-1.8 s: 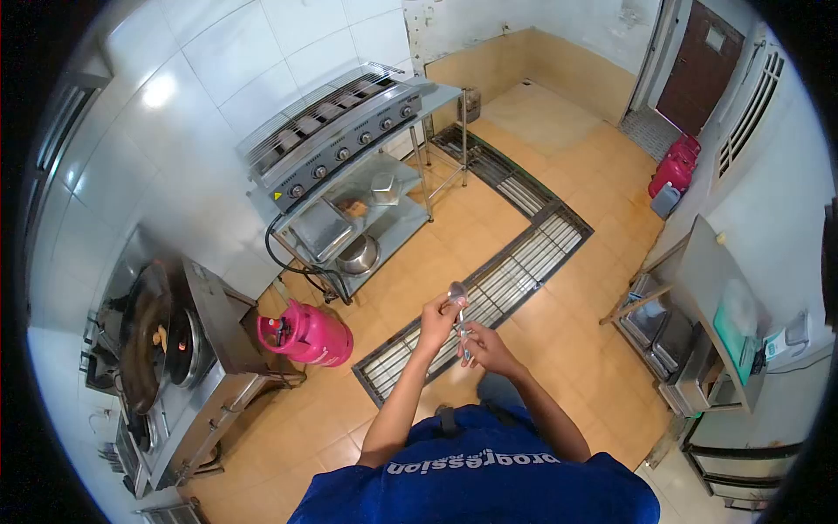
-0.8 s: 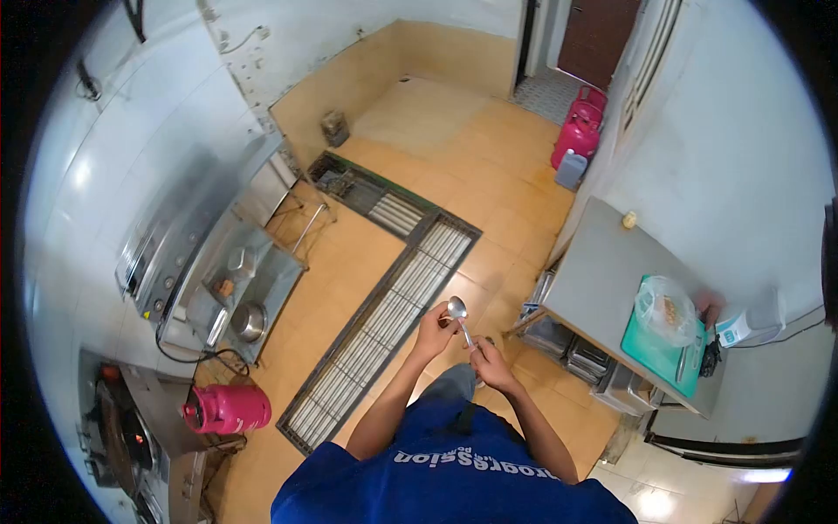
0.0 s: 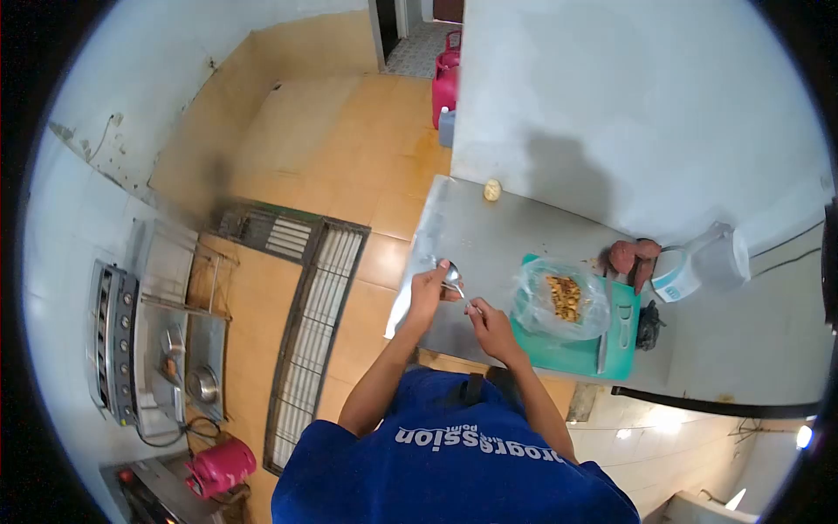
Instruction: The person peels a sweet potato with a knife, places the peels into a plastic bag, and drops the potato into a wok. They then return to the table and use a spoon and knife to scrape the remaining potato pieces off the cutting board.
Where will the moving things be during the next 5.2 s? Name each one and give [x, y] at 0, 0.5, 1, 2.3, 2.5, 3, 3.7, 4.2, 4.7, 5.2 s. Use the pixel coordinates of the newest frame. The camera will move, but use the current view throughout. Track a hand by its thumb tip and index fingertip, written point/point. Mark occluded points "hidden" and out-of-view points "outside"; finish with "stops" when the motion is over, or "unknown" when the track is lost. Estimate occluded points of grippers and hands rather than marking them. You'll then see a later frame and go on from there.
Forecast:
metal spoon: [462, 293] [577, 283] [618, 290] [596, 271] [576, 297] [575, 304] [579, 318] [598, 279] [604, 282] [623, 231]
clear plastic bag of peels: [562, 300] [562, 300] [565, 299] [560, 300] [563, 298] [551, 305] [544, 297] [562, 295] [564, 295] [586, 249]
left hand: [445, 258]/[456, 276] [572, 289]/[570, 293] [530, 271]/[528, 281] [529, 281]/[530, 253] [534, 279]/[536, 250] [530, 278]/[530, 256] [513, 290]/[500, 267] [544, 298]/[540, 265] [533, 282]/[526, 278] [562, 220]/[557, 210]
right hand: [473, 305]/[471, 307] [584, 301]/[575, 305] [618, 305]/[609, 306] [604, 291]/[597, 289] [590, 303]/[586, 300] [585, 309]/[581, 307] [595, 332]/[593, 331] [602, 295]/[593, 297] [613, 298]/[603, 302] [628, 250]/[616, 253]

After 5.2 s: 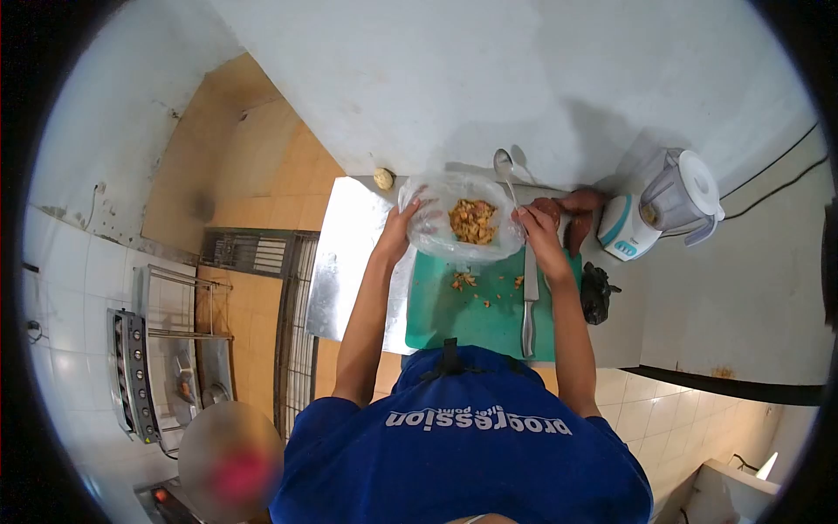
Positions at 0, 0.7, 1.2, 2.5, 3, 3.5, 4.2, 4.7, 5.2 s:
metal spoon: [511, 187] [504, 269] [533, 289] [528, 258] [531, 270] [526, 279] [525, 240] stops
steel kitchen knife: [530, 295] [530, 295] [530, 295] [530, 295] [530, 295] [530, 295] [530, 295] [527, 290] [541, 331]
small pile of sweet potato scraps: [463, 280] [463, 280] hidden hidden [472, 298] [478, 302] [482, 307] [480, 305] [475, 296]
left hand: [418, 195]/[424, 185] [436, 263]/[433, 248] [496, 298]/[480, 265] [482, 294]/[476, 266] [475, 303]/[456, 269] [484, 304]/[470, 271] [478, 314]/[484, 290] [485, 313]/[477, 278] [477, 295]/[470, 267]
right hand: [521, 208]/[511, 215] [518, 279]/[515, 277] [538, 309]/[537, 304] [528, 273]/[527, 266] [533, 282]/[537, 274] [527, 294]/[530, 286] [527, 246]/[527, 238] [515, 323]/[537, 287] [540, 357]/[548, 338]

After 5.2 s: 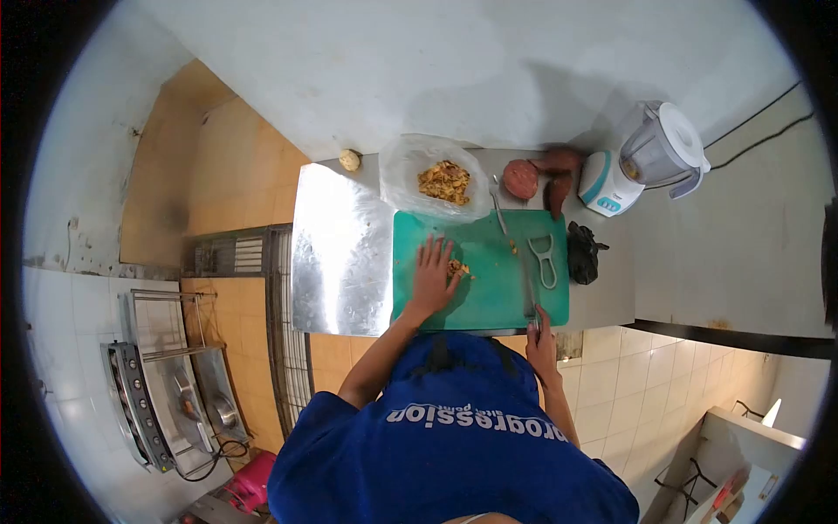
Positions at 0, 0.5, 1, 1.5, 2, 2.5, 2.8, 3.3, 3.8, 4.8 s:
steel kitchen knife: [532, 299] [509, 309] [491, 311] [487, 298] [477, 296] [486, 283] [511, 302] [483, 306] [485, 247] [481, 311]
left hand: [460, 268]/[449, 239] [457, 270]/[442, 242] [467, 286]/[452, 254] [472, 285]/[449, 255] [471, 261]/[450, 224] [441, 187]/[436, 161] [446, 283]/[427, 258] [478, 284]/[454, 247] [450, 226]/[438, 194] [467, 300]/[446, 261]
right hand: [533, 324]/[539, 303] [521, 327]/[517, 307] [505, 324]/[499, 305] [499, 319]/[499, 298] [479, 304]/[474, 277] [497, 303]/[494, 273] [516, 323]/[519, 301] [491, 317]/[486, 293] [500, 274]/[496, 245] [494, 321]/[485, 300]

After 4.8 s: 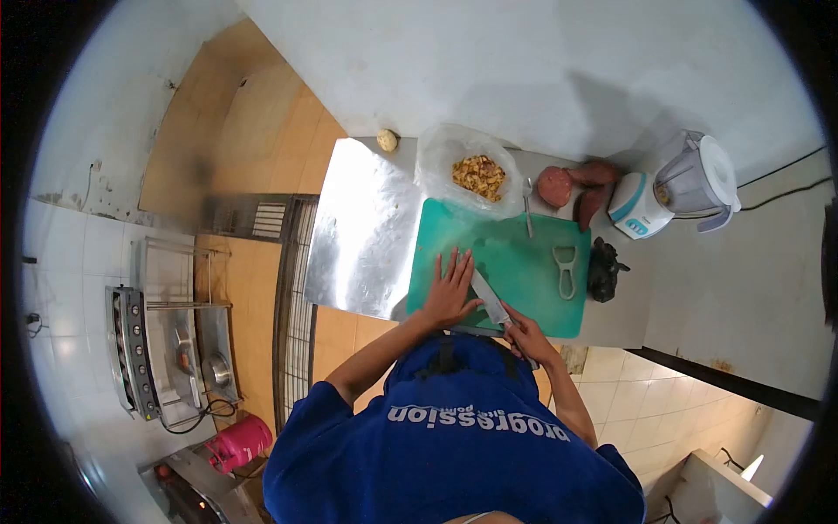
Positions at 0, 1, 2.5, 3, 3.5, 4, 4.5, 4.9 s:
steel kitchen knife: [496, 310] [531, 298] [514, 311] [494, 270] [540, 306] [501, 312] [513, 290] [510, 210]
left hand: [484, 297]/[469, 255] [436, 264]/[412, 235] [464, 296]/[455, 257] [441, 265]/[418, 232] [453, 287]/[442, 256] [464, 303]/[457, 265] [473, 269]/[467, 227] [464, 214]/[463, 204]
right hand: [507, 323]/[501, 301] [537, 323]/[539, 300] [532, 325]/[528, 303] [510, 279]/[503, 258] [550, 326]/[546, 303] [517, 328]/[509, 306] [528, 303]/[519, 282] [528, 250]/[523, 223]

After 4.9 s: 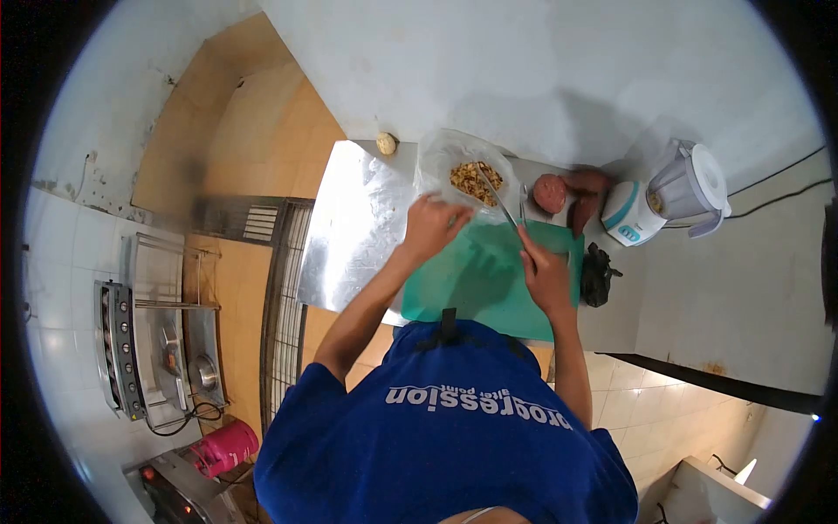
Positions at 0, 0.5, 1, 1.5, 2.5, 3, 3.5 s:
steel kitchen knife: [508, 214] [507, 286] [496, 310] [512, 213] [499, 314] [506, 295] [501, 229]
left hand: [463, 217]/[462, 207] [451, 307]/[454, 275] unknown
right hand: [526, 253]/[521, 226] [519, 306]/[516, 285] [511, 320]/[503, 301] [527, 240]/[522, 214] [516, 325]/[511, 306] [520, 306]/[512, 289] [510, 250]/[511, 225]

